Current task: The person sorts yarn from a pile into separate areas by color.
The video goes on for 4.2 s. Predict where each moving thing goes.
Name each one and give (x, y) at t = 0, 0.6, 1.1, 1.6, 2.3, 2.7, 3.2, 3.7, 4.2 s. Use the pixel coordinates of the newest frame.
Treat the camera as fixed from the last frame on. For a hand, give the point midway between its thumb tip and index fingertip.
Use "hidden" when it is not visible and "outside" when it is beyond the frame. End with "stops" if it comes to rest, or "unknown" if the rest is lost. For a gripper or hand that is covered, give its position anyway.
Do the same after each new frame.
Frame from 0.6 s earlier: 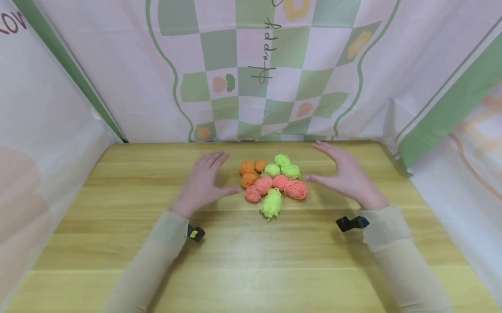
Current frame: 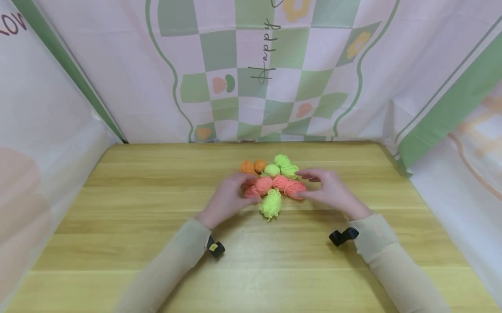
coral pink yarn skein: (258, 189) (261, 187) (263, 187) (244, 169) (171, 159) (159, 163) stops
left hand: (269, 188) (273, 188) (271, 186) (249, 169) (180, 159) (168, 164) (165, 170) stops

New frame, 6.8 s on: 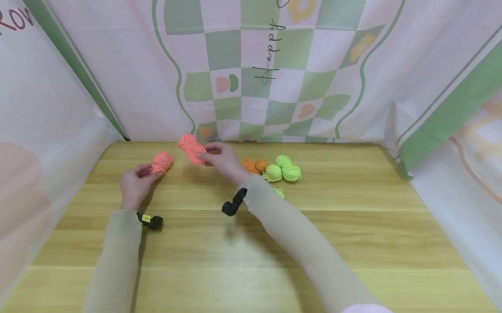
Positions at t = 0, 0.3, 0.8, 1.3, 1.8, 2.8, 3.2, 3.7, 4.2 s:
coral pink yarn skein: (193, 150) (192, 165) (180, 167) (172, 170) stops
right hand: (209, 152) (207, 166) (194, 171) (186, 175) (197, 160) (227, 138) (255, 139) (292, 151) (303, 165)

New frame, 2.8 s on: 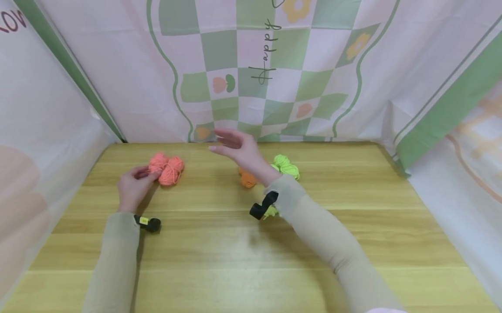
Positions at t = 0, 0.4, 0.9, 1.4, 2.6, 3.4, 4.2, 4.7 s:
left hand: (165, 169) (165, 169) (165, 169) (165, 168) (223, 160) (278, 193) (283, 203) (282, 204)
right hand: (224, 138) (253, 139) (290, 151) (301, 164) (300, 167) (299, 168) (299, 168) (304, 167)

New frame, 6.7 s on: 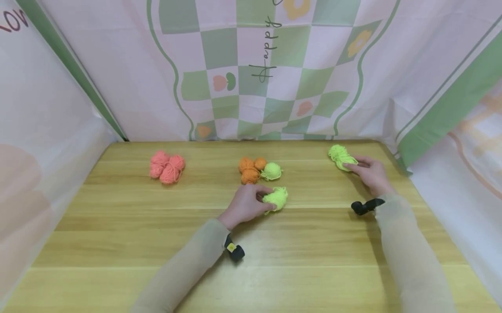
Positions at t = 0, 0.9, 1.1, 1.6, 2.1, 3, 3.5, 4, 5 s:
fluffy yellow-green yarn bundle: (275, 199) (311, 166) (313, 143) (321, 149) (319, 164) (328, 163) stops
left hand: (285, 199) (321, 165) (323, 145) (331, 149) (329, 164) (336, 169) (341, 169) (341, 157) (298, 141)

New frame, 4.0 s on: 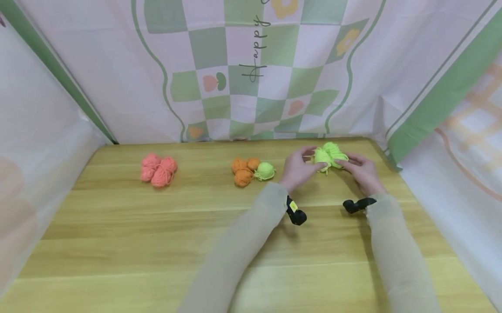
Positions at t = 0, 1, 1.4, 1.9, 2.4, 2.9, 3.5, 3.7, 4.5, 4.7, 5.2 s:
small yellow-green yarn ball: (265, 171) (265, 171) (265, 171) (270, 174) (277, 177) (279, 179) (282, 180) (284, 181) (302, 170) (308, 170) (324, 180)
left hand: (332, 155) (290, 140) (284, 156) (284, 166) (292, 172) (293, 178) (294, 179) (297, 179) (316, 169) (322, 170) (335, 179)

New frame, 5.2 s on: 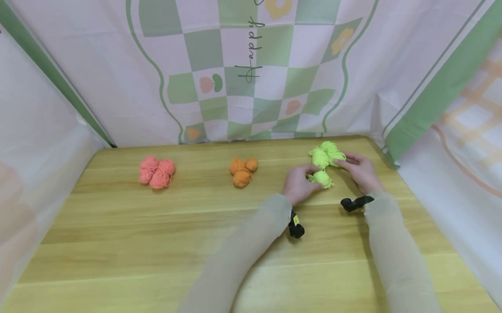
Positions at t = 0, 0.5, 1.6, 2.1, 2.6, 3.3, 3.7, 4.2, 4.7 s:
small yellow-green yarn ball: (322, 179) (326, 177) (334, 176) stops
left hand: (333, 178) (333, 176) (336, 165) (329, 149) (317, 141) (293, 138) (277, 139) (261, 144) (249, 155)

